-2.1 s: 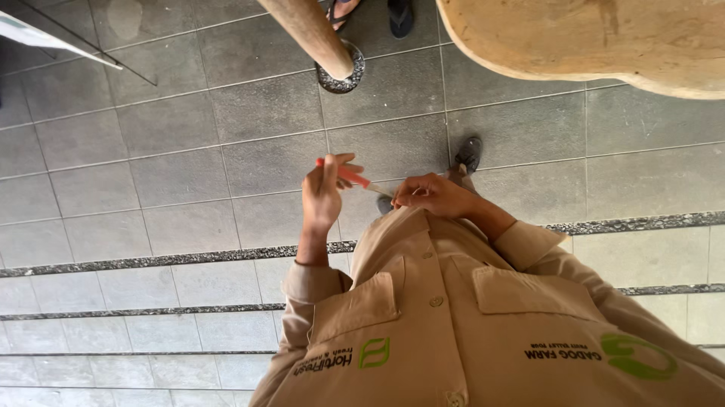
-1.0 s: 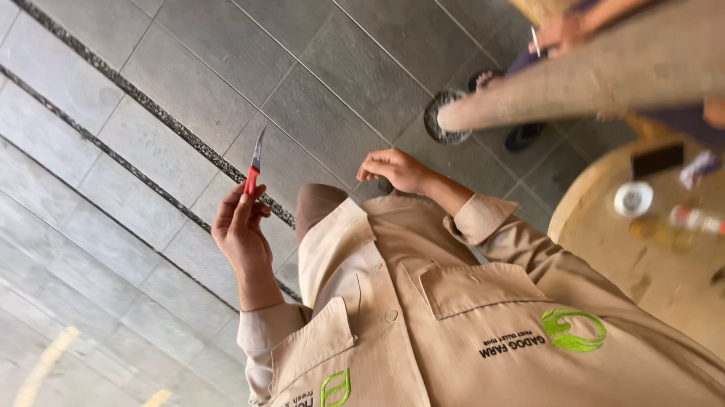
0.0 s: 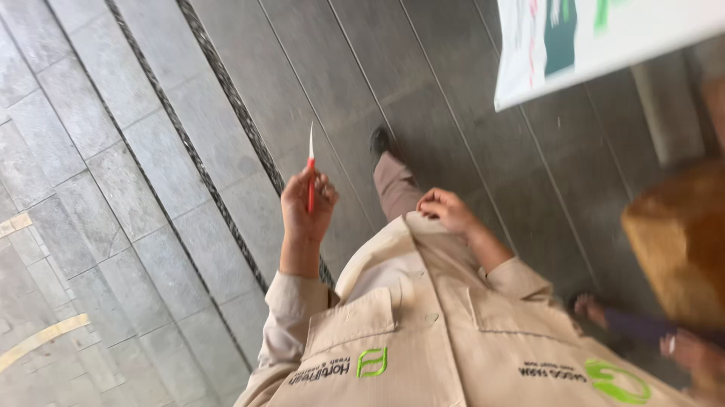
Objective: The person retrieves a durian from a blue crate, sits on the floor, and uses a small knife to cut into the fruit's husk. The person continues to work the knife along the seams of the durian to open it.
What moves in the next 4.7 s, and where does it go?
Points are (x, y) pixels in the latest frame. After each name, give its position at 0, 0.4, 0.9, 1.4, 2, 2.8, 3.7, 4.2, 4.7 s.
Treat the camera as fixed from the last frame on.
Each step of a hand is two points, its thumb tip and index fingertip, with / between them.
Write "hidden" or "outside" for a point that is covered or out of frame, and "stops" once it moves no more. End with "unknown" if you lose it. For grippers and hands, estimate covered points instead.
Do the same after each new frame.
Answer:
small red-handled knife: (312, 172) (300, 210) (317, 176) (353, 143) (493, 163) (615, 223) outside hidden hidden
left hand: (304, 169)/(312, 173) (297, 210)/(305, 217) (316, 167)/(322, 180) (357, 147)/(366, 153) (510, 156)/(489, 184) (635, 226)/(629, 241) outside (714, 151)/(709, 151) unknown
right hand: (422, 205)/(418, 206) (416, 188)/(416, 201) (447, 207)/(455, 223) (497, 179)/(495, 188) (639, 311)/(645, 300) outside (625, 273)/(644, 286) (602, 289)/(616, 300) (607, 304)/(621, 309)

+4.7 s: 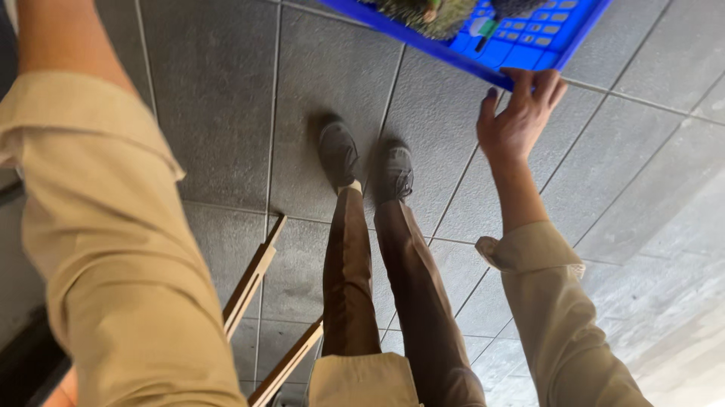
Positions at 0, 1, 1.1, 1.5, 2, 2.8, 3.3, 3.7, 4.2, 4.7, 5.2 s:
small red-handled knife: hidden outside outside outside outside outside (587, 143) (710, 55) outside outside outside
large yellow-green durian: outside outside outside outside outside outside (593, 178) (633, 104) outside outside outside
right hand: (495, 93)/(506, 71) (461, 44)/outside (460, 24)/outside (440, 33)/outside (421, 87)/(448, 47) (434, 131)/(424, 125) (542, 162)/(535, 141) (606, 122)/(601, 104) outside outside outside

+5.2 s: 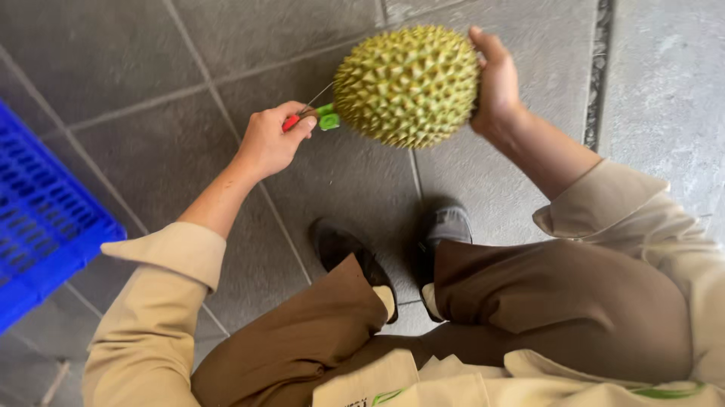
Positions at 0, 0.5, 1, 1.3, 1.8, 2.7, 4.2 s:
small red-handled knife: (301, 113) (286, 65) (300, 60) (291, 61) (299, 94) (323, 125) (316, 138)
large yellow-green durian: (407, 86) (400, 57) (387, 71) (372, 74) (388, 78) (380, 64) (346, 73)
left hand: (312, 121)/(309, 114) (315, 74)/(306, 65) (332, 65)/(319, 59) (320, 68)/(316, 62) (330, 103)/(320, 77) (351, 136)/(338, 86) (318, 147)/(320, 124)
right hand: (475, 35)/(438, 56) (461, 61)/(444, 62) (448, 75)/(441, 49) (429, 81)/(429, 48) (437, 73)/(441, 39) (400, 98)/(426, 47) (384, 113)/(374, 73)

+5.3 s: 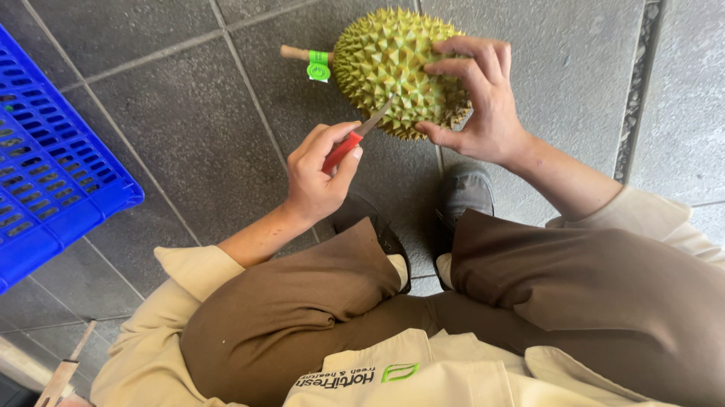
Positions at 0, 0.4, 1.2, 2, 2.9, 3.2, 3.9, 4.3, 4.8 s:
small red-handled knife: (355, 137) (352, 128) outside (405, 56) (430, 81) (429, 80) (426, 71) (433, 84) (421, 69)
large yellow-green durian: (402, 74) (404, 75) (412, 105) outside outside outside outside outside outside
left hand: (355, 150)/(353, 126) (356, 143)/(344, 114) (159, 39)/outside (393, 73)/(407, 73) (421, 95)/(426, 91) (427, 94)/(425, 89) (425, 105)/(423, 103) (427, 101)/(425, 97) (421, 86)/(424, 85)
right hand: (418, 127)/(434, 71) (419, 128)/(434, 72) (441, 159)/(436, 98) (469, 45)/outside outside outside outside (507, 0)/outside (475, 62)/(488, 17)

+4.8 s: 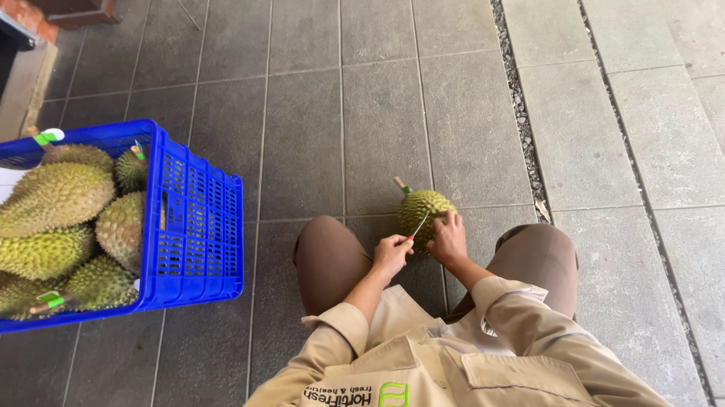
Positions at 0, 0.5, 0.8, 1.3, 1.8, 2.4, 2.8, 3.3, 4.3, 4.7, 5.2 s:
small red-handled knife: (411, 236) (407, 239) (407, 238) (402, 224) (386, 230) (393, 231) (394, 232) (360, 221) (343, 217) stops
large yellow-green durian: (427, 217) (419, 224) (418, 225) (416, 226) (416, 230) (408, 233) (410, 236) (409, 232) (405, 234) (401, 235) (400, 232)
left hand: (412, 241)/(413, 244) (411, 239)/(412, 243) (409, 240)/(411, 243) (400, 239)/(400, 234) (381, 236)/(391, 238) (389, 237)/(395, 244) (396, 243)/(396, 246) (362, 220)/(362, 230) (348, 215)/(345, 224) (347, 215)/(349, 225) (349, 213)/(352, 221)
right hand: (434, 243)/(436, 227) (410, 254)/(412, 245) (408, 253)/(410, 247) (410, 247)/(412, 243) (412, 240)/(414, 233) (418, 239)/(415, 226) (423, 234)/(429, 212) (419, 235)/(438, 229) (414, 243)/(441, 223) stops

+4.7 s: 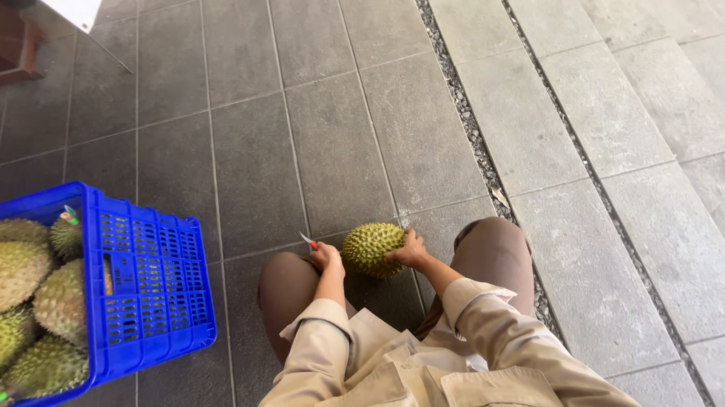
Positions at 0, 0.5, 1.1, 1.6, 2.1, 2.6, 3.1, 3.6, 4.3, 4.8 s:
small red-handled knife: (313, 244) (313, 243) (331, 238) (336, 234) (335, 232) (338, 235) (337, 238) (368, 244) stops
large yellow-green durian: (375, 250) (373, 247) (390, 251) (390, 249) (390, 243) (388, 245) (385, 245) (387, 240) (383, 243) (383, 244)
left hand: (317, 242)/(322, 250) (319, 239)/(324, 245) (336, 239)/(341, 245) (340, 235)/(344, 241) (339, 235)/(343, 239) (343, 237)/(345, 241) (341, 238)/(342, 244) (363, 248)/(371, 253) (372, 248)/(379, 253) (373, 250)/(383, 258)
right hand: (386, 259)/(410, 229) (386, 255)/(409, 227) (412, 226)/(417, 236) (416, 233)/(424, 233) (419, 237)/(426, 229) (415, 237)/(422, 228) (409, 235)/(417, 228) stops

